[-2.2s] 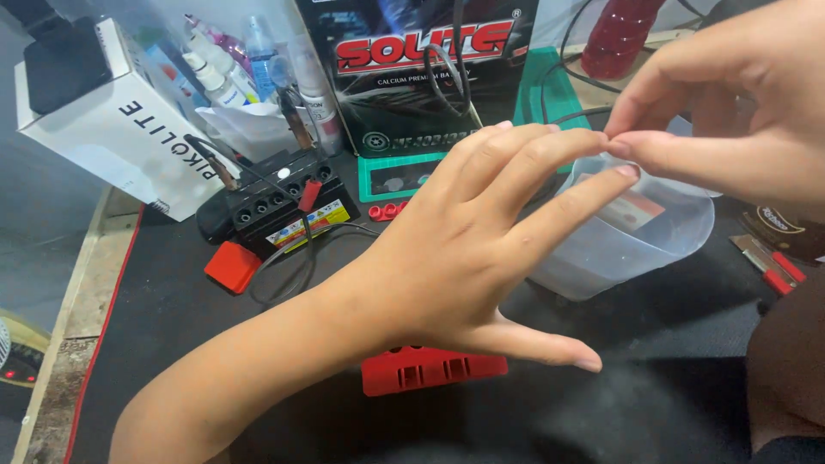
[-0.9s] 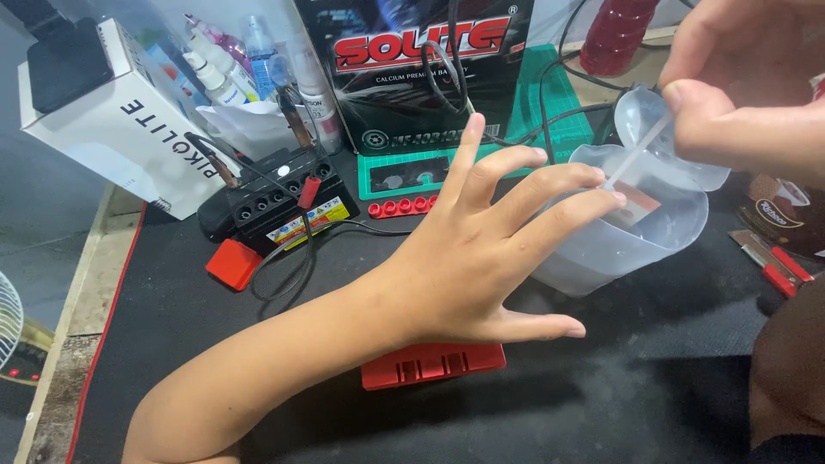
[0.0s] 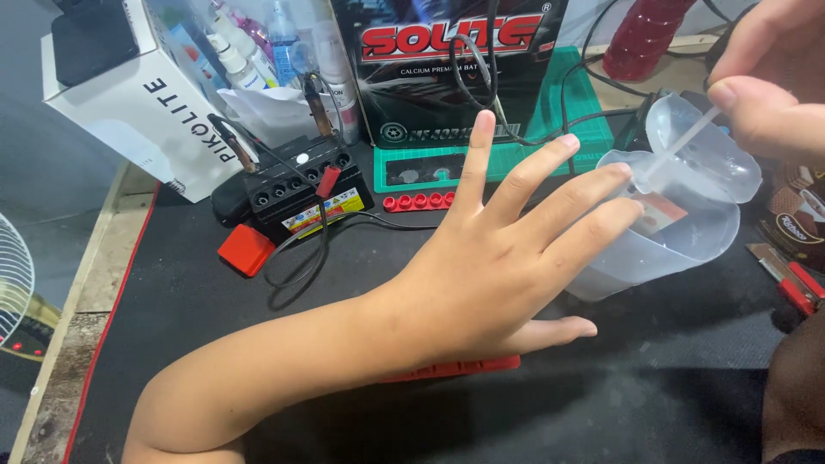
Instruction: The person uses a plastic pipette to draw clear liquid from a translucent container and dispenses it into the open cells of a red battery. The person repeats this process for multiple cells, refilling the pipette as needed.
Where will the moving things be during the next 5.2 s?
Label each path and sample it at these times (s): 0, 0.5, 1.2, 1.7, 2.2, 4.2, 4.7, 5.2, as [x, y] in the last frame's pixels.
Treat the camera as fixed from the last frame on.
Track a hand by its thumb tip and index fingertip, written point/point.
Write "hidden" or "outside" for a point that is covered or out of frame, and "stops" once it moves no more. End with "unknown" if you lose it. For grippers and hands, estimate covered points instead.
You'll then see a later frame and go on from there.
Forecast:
translucent plastic container with flip lid: [652, 229] [652, 229] [652, 229] [652, 229] [655, 234] [642, 254] stops
left hand: [583, 332]/[629, 208] [574, 328]/[614, 217] [577, 328]/[614, 217] [577, 331]/[612, 221] [575, 337]/[611, 224] [538, 378]/[570, 273] stops
right hand: [719, 96]/[722, 101] [709, 90]/[718, 98] [676, 96]/[707, 113] [669, 107]/[721, 122] [673, 107]/[730, 107] unknown

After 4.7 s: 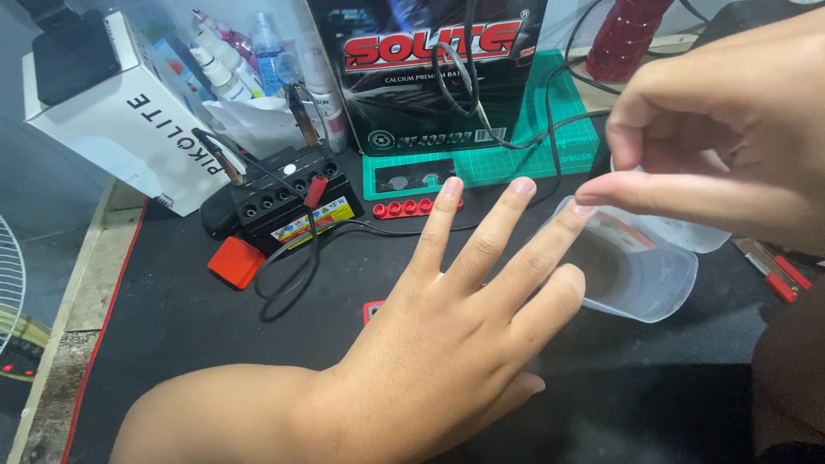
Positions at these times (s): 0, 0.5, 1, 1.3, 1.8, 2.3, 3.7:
clear plastic syringe (pipette): hidden hidden hidden [614, 194] [636, 182] [648, 165] [678, 190]
translucent plastic container with flip lid: [627, 260] [628, 260] [637, 244] [616, 231] stops
left hand: [526, 387]/[559, 284] [528, 386]/[560, 286] [548, 367]/[584, 257] [554, 355]/[605, 240] [570, 339]/[623, 225] [564, 341]/[610, 229] [593, 341]/[626, 221]

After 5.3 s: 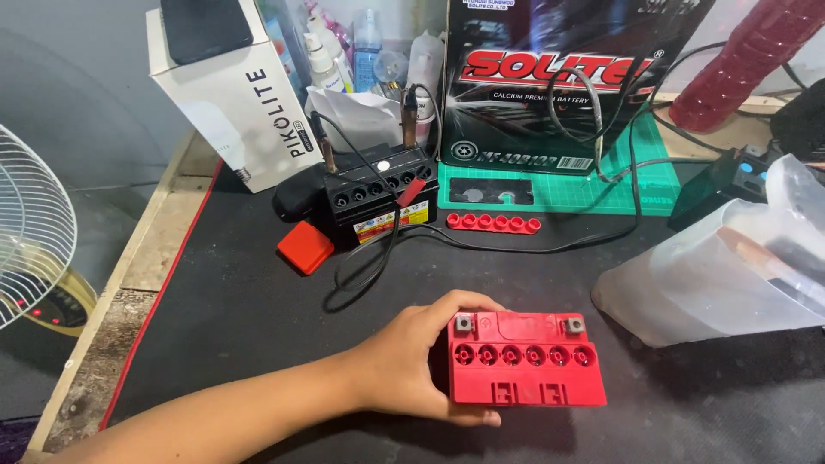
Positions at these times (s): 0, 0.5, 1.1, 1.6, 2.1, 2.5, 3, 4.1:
clear plastic syringe (pipette): hidden hidden [686, 354] [653, 347] [671, 389] [651, 400] [592, 388] [549, 332]
left hand: [489, 426]/[502, 311] [488, 430]/[499, 318] [492, 428]/[500, 316] [492, 422]/[502, 312] [485, 429]/[510, 319] [492, 425]/[511, 326] [490, 428]/[508, 321] [488, 423]/[499, 312]

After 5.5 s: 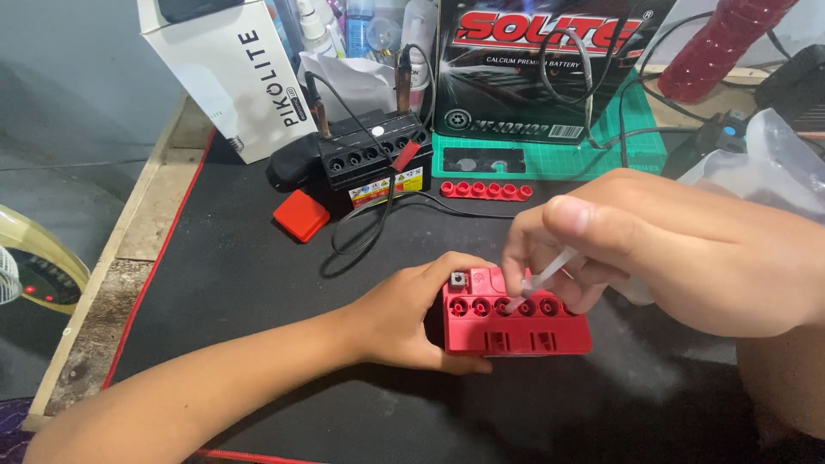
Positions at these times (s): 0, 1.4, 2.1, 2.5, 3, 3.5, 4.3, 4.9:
right hand: [553, 204]/[534, 309] [532, 223]/[533, 308] [526, 237]/[558, 312] [526, 238]/[543, 314] [525, 243]/[563, 310] [516, 251]/[567, 297] [512, 258]/[567, 289] [511, 254]/[560, 278]

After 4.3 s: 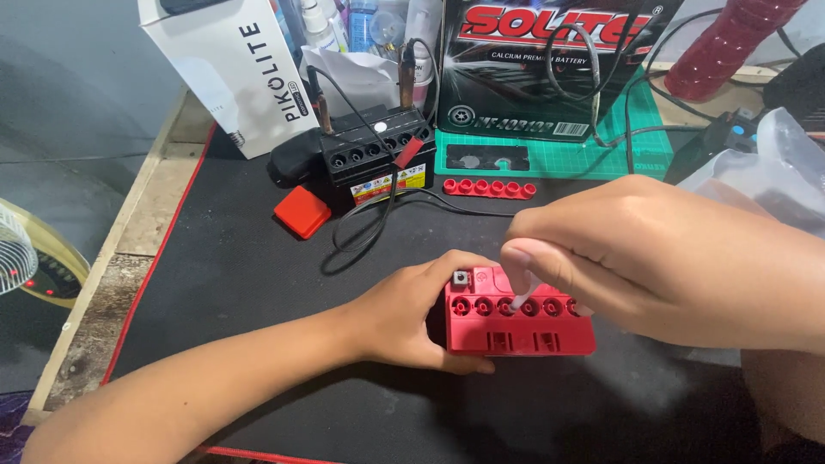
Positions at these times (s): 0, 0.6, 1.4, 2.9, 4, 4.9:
clear plastic syringe (pipette): [526, 291] [526, 287] [526, 286] [529, 285] [530, 277] [571, 265]
right hand: [518, 258]/[574, 290] [517, 253]/[566, 279] [522, 248]/[556, 281] [549, 277]/[531, 273] [533, 285]/[548, 272] [579, 247]/[592, 235]

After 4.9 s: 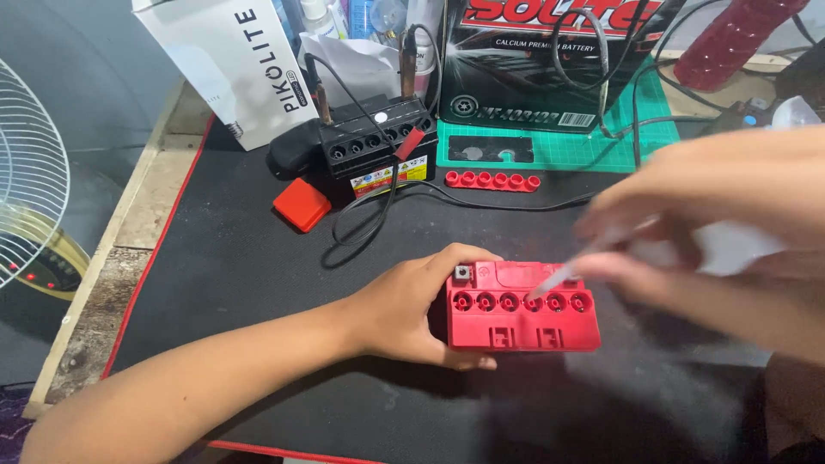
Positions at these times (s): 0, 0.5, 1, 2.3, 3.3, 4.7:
clear plastic syringe (pipette): [577, 262] [685, 217] [788, 173] hidden [798, 155] outside
left hand: [481, 370]/[496, 261] [484, 392]/[511, 232] [731, 388]/outside [731, 358]/outside [731, 330]/outside [724, 332]/outside

